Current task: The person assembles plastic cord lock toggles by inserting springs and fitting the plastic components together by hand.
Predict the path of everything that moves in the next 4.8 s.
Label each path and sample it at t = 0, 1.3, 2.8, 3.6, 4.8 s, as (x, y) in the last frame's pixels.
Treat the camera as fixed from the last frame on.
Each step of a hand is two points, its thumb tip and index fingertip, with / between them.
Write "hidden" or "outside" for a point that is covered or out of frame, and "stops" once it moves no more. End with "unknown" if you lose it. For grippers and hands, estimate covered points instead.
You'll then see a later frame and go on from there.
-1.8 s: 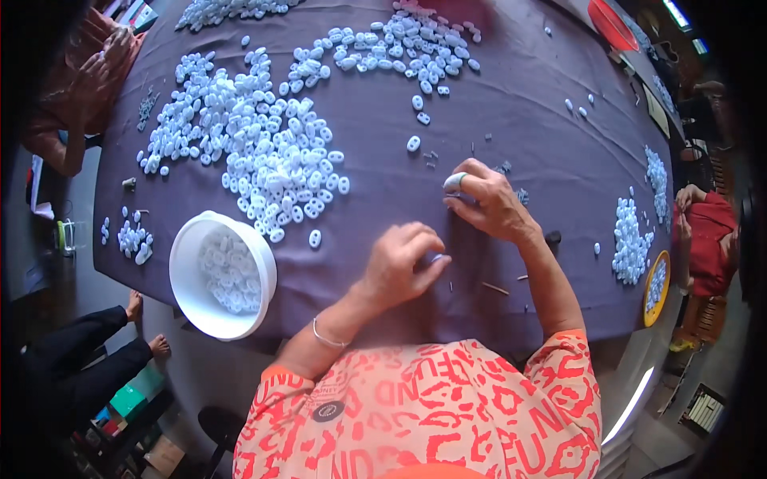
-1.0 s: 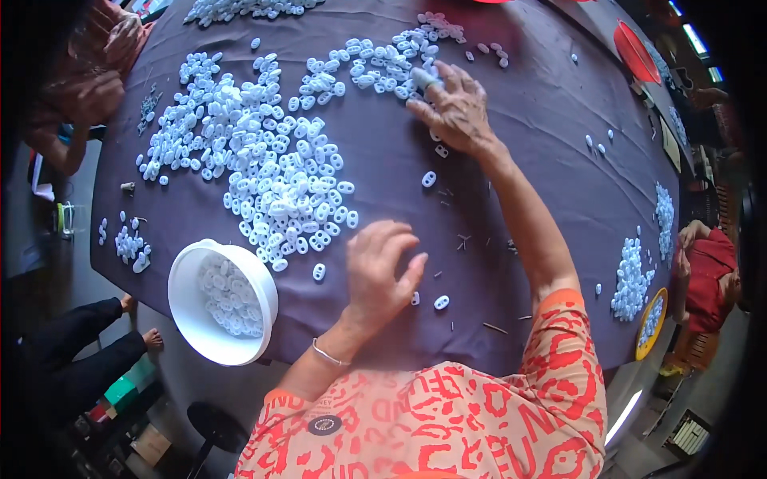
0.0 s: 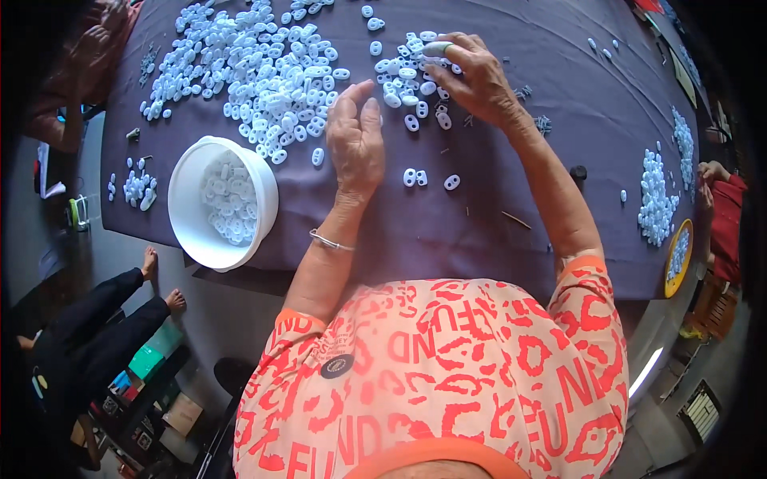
bunch of white cord lock housings: (410, 78) (424, 114) (425, 125) stops
left hand: (375, 105)/(370, 89) (380, 77)/(362, 57) (456, 248)/(459, 236) (469, 266)/(467, 254) (463, 265)/(466, 253)
right hand: (427, 78)/(418, 59) (417, 165)/(407, 142) (268, 94)/(260, 84) (303, 81)/(294, 70) (306, 90)/(309, 81)

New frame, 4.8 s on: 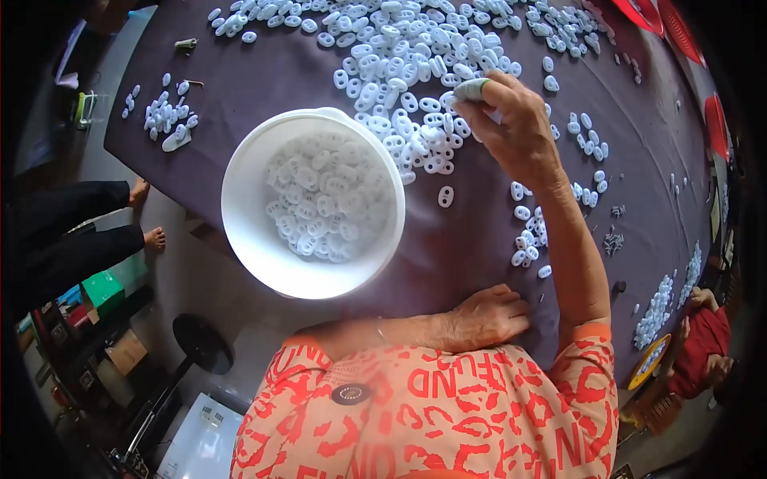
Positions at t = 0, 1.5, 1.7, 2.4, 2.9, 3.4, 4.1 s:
white oval cord lock housing: hidden hidden hidden hidden (539, 260) (539, 260) (528, 279)
left hand: (511, 333)/(520, 326) (509, 326)/(517, 323) (512, 326)/(519, 323) (518, 314)/(519, 310) (504, 311)/(514, 309) (499, 313)/(512, 311) (509, 248)/(518, 241)
right hand: (458, 107)/(466, 99) (411, 133)/(393, 112) (394, 118)/(380, 97) (541, 285)/(546, 269) (569, 308)/(579, 298) (540, 288)/(549, 281) (526, 283)/(536, 274)

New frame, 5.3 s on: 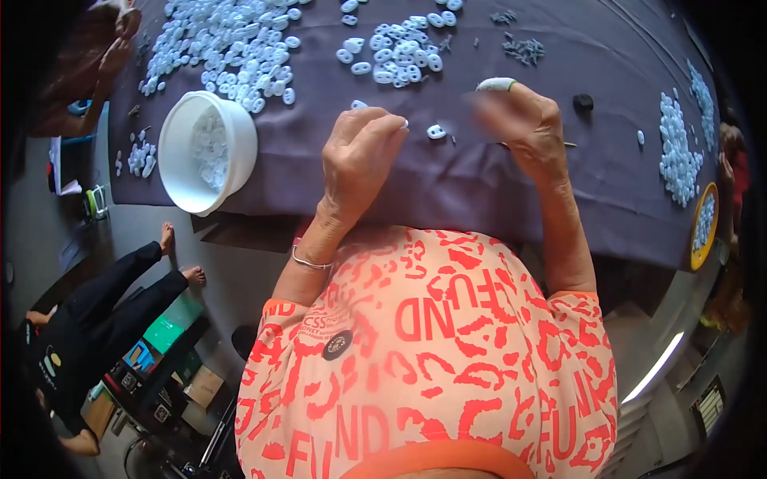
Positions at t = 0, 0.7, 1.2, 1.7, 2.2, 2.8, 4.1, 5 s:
small white cord lock plunger: hidden (499, 129) (474, 144) (459, 155) (452, 156) (447, 154) (453, 146) (453, 156)
small metal spring: (453, 139) hidden hidden (450, 155) (445, 157) (440, 156) (445, 149) (447, 158)
left hand: (395, 129)/(394, 121) (446, 141)/(447, 129) (447, 146)/(439, 131) (441, 161)/(432, 141) (437, 163)/(429, 144) (432, 157)/(433, 151) (418, 137)/(436, 147) (440, 160)/(438, 153)
right hand: (476, 104)/(472, 92) (505, 133)/(501, 116) (480, 148)/(473, 134) (469, 157)/(462, 151) (460, 158)/(452, 155) (455, 155)/(447, 153) (459, 145)/(454, 149) (460, 154)/(457, 158)

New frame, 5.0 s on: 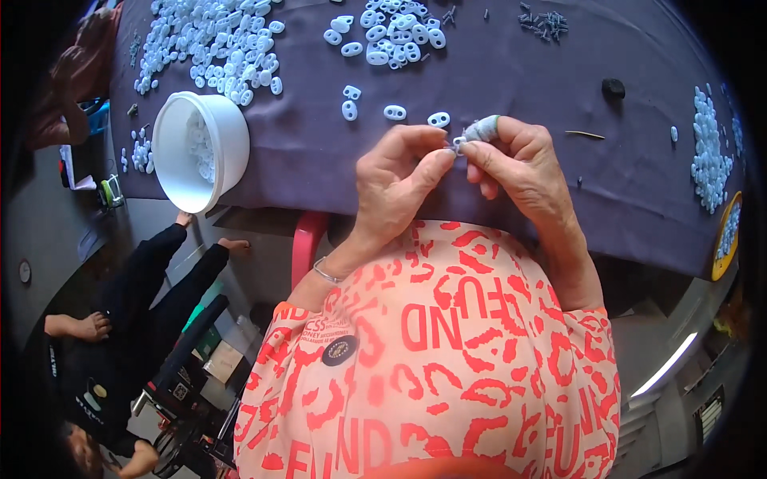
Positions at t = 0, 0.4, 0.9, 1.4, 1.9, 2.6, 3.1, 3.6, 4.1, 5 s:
white oval cord lock housing: (439, 120) (441, 120) (438, 139) (440, 145) stops
small white cord lock plunger: (459, 145) (482, 130) (480, 132) (470, 145) (464, 144) (462, 147) (461, 147) (455, 148) stops
small metal spring: (452, 147) (471, 132) (469, 134) (459, 150) (455, 149) (455, 152) (454, 152) hidden hidden hidden
left hand: (443, 150)/(442, 142) (434, 125)/(426, 109) (430, 136)/(435, 122) (433, 141)/(436, 133) (428, 143)/(435, 138) (434, 148)/(439, 141) (433, 148)/(440, 143) (434, 149)/(440, 144) (432, 145)/(439, 140) (435, 147)/(435, 139)
right hand: (466, 144)/(463, 147) (488, 131)/(484, 134) (486, 133)/(480, 134) (474, 146)/(474, 148) (469, 145)/(471, 147) (469, 149)/(469, 152) (468, 148)/(468, 154) (460, 150)/(460, 156) (457, 143)/(455, 147) (456, 145)/(458, 151)

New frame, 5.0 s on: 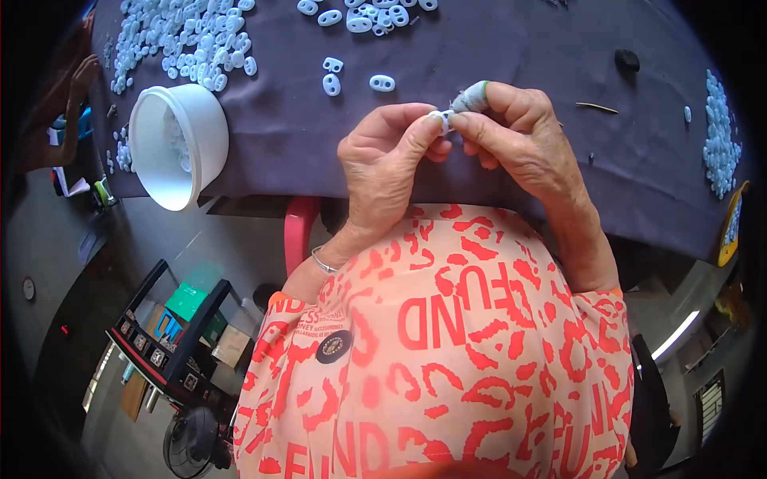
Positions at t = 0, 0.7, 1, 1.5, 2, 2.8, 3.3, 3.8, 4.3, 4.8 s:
white oval cord lock housing: (439, 121) (427, 109) (433, 115) (438, 124) (434, 128) (427, 127) (429, 133) (432, 131) (436, 142) (395, 138)
small white cord lock plunger: (448, 120) (436, 102) hidden hidden hidden hidden hidden hidden (442, 126) (471, 106)
left hand: (430, 120)/(430, 111) (411, 103)/(418, 99) (413, 109)/(421, 103) (420, 117)/(430, 115) (424, 122)/(433, 121) (422, 121)/(432, 121) (424, 125)/(433, 124) (425, 124)/(433, 124) (425, 131)/(436, 132) (391, 122)/(393, 115)
right hand: (453, 117)/(457, 124) (443, 118)/(451, 93) (441, 130)/(463, 118) (441, 131)/(464, 128) (436, 135)/(456, 131) (433, 136)/(454, 132) (435, 137)/(456, 135) (439, 136)/(455, 129) (443, 130)/(450, 131) (481, 99)/(479, 102)

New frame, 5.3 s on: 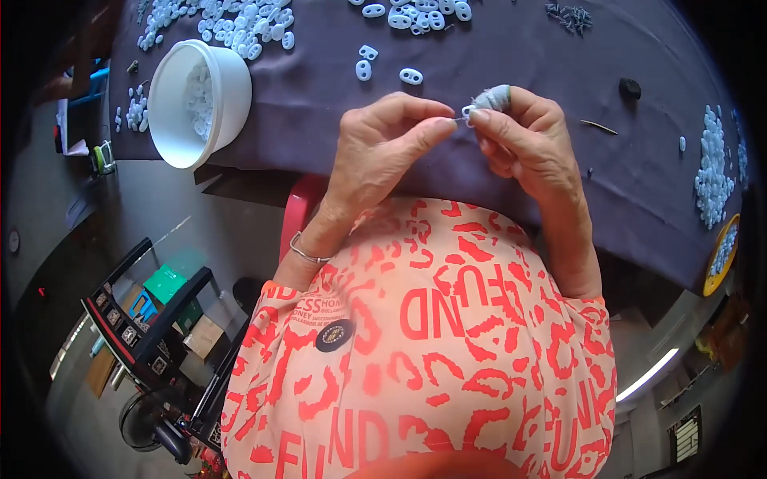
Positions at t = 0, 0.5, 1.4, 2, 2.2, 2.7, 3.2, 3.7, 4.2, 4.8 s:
white oval cord lock housing: (411, 77) (411, 77) (407, 80) (426, 112) (427, 115) (430, 123) (431, 123) (431, 117) (431, 121) (446, 123)
small white cord lock plunger: (467, 114) (456, 114) (456, 111) (456, 108) (453, 112) (447, 117) (443, 116) (442, 113) (441, 115) hidden
small metal spring: (459, 119) hidden hidden (445, 112) (442, 116) hidden hidden hidden hidden hidden
left hand: (442, 123)/(438, 112) (445, 121)/(444, 119) (410, 88)/(409, 73) (408, 111)/(416, 102) unknown

